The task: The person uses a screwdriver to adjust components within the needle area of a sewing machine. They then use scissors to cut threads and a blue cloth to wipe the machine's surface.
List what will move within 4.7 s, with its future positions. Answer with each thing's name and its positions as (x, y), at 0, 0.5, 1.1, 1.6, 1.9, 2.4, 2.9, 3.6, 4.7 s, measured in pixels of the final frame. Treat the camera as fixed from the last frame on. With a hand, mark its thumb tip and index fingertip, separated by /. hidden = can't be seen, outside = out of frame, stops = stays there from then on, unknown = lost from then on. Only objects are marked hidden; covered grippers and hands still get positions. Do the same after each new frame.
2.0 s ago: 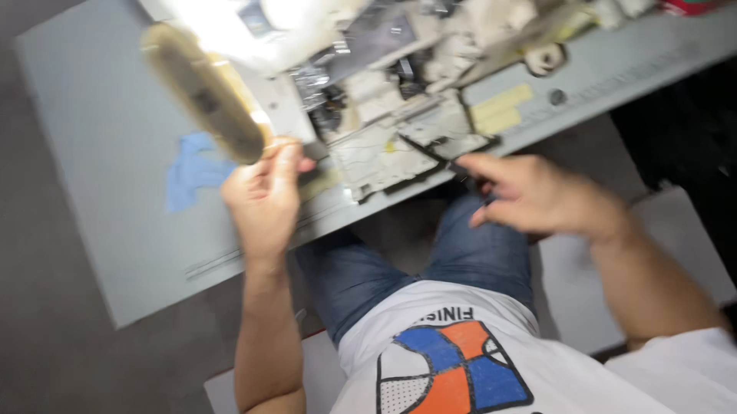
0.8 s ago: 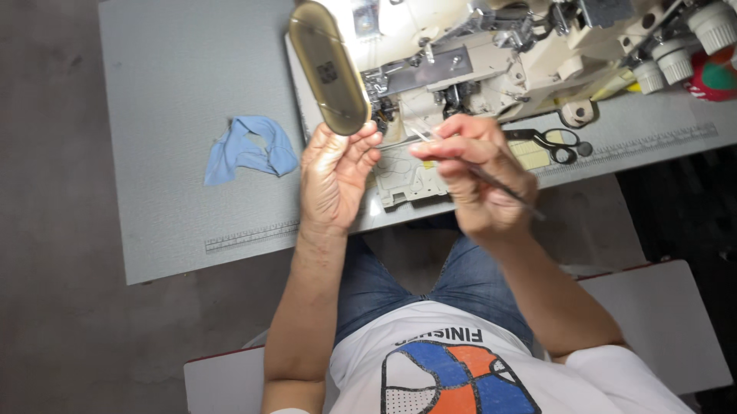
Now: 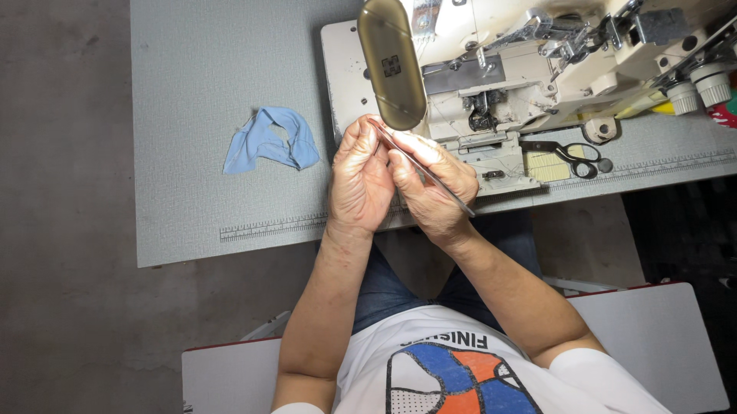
long metal tweezers: (424, 171) (418, 171) (421, 169) (450, 160) (462, 146) (455, 126) stops
left hand: (368, 124)/(373, 117) (365, 125)/(371, 118) (365, 127)/(370, 118) (348, 115)/(315, 85) (399, 100)/(378, 96) (393, 93)/(382, 108) (370, 105)/(372, 110) (369, 105)/(372, 109) (394, 100)/(381, 111)
right hand: (388, 154)/(396, 136) (381, 151)/(385, 136) (386, 148)/(389, 134) (418, 136)/(420, 123) (427, 122)/(430, 110) (422, 106)/(423, 95) (418, 104)/(420, 96) stops

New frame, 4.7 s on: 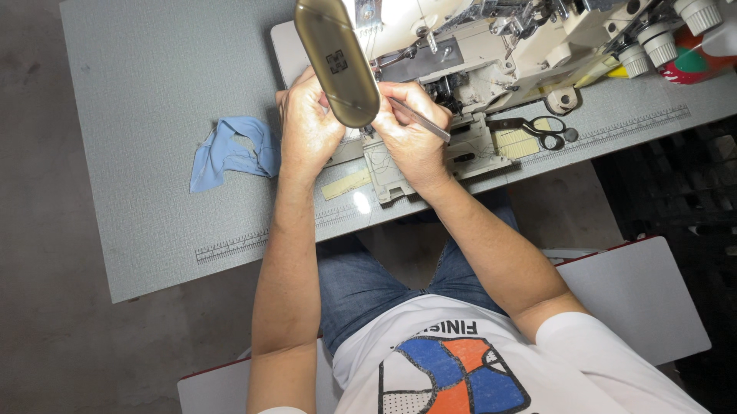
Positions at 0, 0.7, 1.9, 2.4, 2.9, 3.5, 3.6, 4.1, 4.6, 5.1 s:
long metal tweezers: (413, 116) (412, 117) (412, 122) (411, 122) (413, 124) (417, 128) (421, 128) (399, 150) (355, 143) (351, 137)
left hand: (354, 97)/(342, 109) (358, 97)/(339, 112) (343, 103)/(339, 110) (347, 100)/(356, 92) (328, 85)/(348, 81) (340, 86)/(345, 78) (340, 87)/(345, 76) (345, 102)/(331, 65) (350, 109)/(321, 51) (335, 111)/(317, 55)
right hand: (375, 98)/(376, 88) (376, 100)/(376, 88) (370, 102)/(375, 91) (369, 106)/(377, 92) (364, 108)/(376, 98) (360, 110)/(374, 103) (361, 110)/(383, 111) (377, 127)/(378, 116) (340, 123)/(336, 109) (339, 118)/(335, 100)

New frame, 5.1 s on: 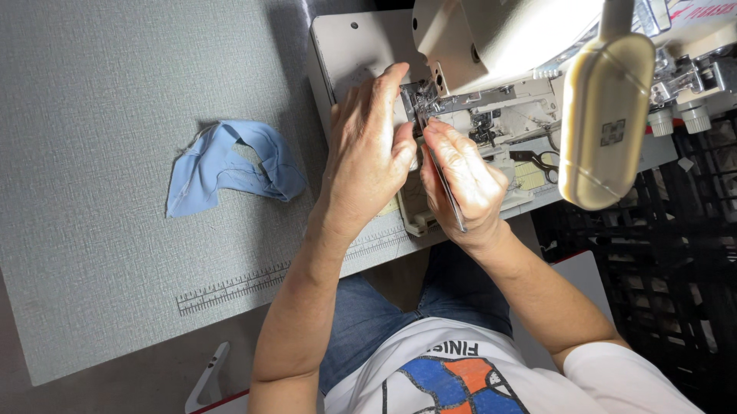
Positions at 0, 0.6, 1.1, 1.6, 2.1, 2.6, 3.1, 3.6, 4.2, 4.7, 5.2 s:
long metal tweezers: (441, 176) (445, 186) (459, 230) (507, 180) (496, 174) (498, 173) (498, 169) (497, 171) (524, 167) stops
left hand: (401, 137)/(404, 71) (381, 121)/(398, 68) (394, 106)/(416, 97) (440, 132)/(436, 126) (414, 148)/(385, 115) (412, 142)/(390, 128) (401, 145)/(373, 116) (443, 144)/(406, 108) (416, 109)/(431, 113) (431, 112)/(435, 126) (428, 114)/(420, 122)
right hand: (425, 151)/(428, 130) (426, 157)/(424, 138) (435, 234)/(435, 201) (484, 158)/(493, 137) (470, 150)/(483, 134) (472, 144)/(481, 130) (475, 142)/(481, 127) (476, 143)/(482, 129) (508, 150)/(509, 134) (511, 152)/(513, 137) (506, 152)/(506, 137)

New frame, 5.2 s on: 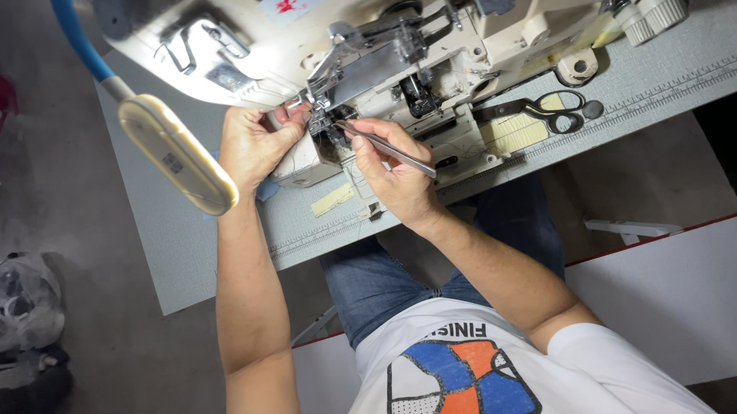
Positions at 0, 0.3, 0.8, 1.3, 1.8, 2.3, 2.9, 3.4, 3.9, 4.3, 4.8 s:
left hand: (310, 115)/(295, 128) (308, 115)/(293, 126) (301, 121)/(291, 131) (307, 113)/(301, 117) (305, 118)/(301, 111) (308, 119)/(300, 111) (308, 106)/(298, 128) (303, 109)/(297, 122) (297, 105)/(269, 137) (308, 104)/(275, 141) (308, 114)/(304, 111)

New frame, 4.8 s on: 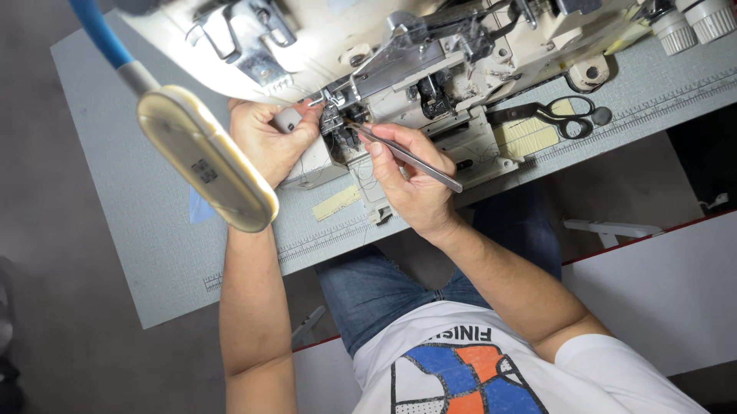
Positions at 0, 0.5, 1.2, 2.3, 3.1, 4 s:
long metal tweezers: (408, 158) (413, 156) (410, 156) (361, 203) (386, 183) (394, 183)
left hand: (321, 111)/(317, 108) (321, 108)/(322, 84) (309, 122)/(301, 107) (318, 210)/(284, 170) (289, 132)/(289, 104) (285, 129)/(290, 120)
right hand: (373, 144)/(375, 128) (381, 144)/(384, 128) (376, 143)/(375, 128) (319, 193)/(318, 172) (334, 159)/(346, 158) (338, 158)/(364, 177)

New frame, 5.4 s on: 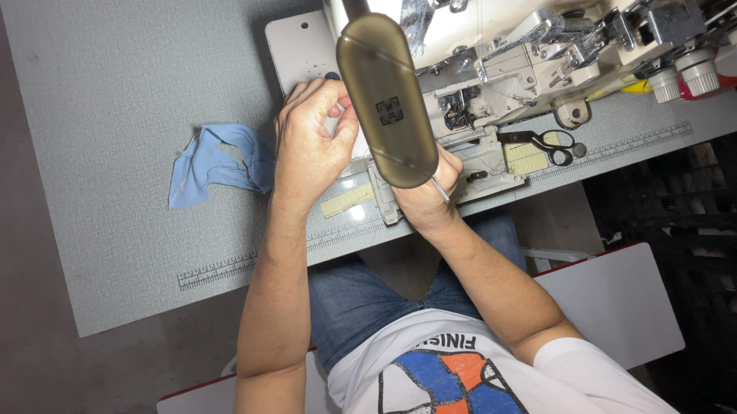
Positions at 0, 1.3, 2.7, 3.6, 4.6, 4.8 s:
long metal tweezers: (435, 183) (451, 148) (477, 155) (524, 209) hidden hidden
left hand: (349, 108)/(351, 110) (369, 100)/(361, 82) (379, 121)/(371, 101) (426, 188)/(442, 190) unknown
right hand: (390, 144)/(412, 176) (426, 133)/(427, 116) (456, 138)/(443, 122) (502, 221)/(485, 219) (525, 151)/(512, 123) (551, 143)/(540, 128)

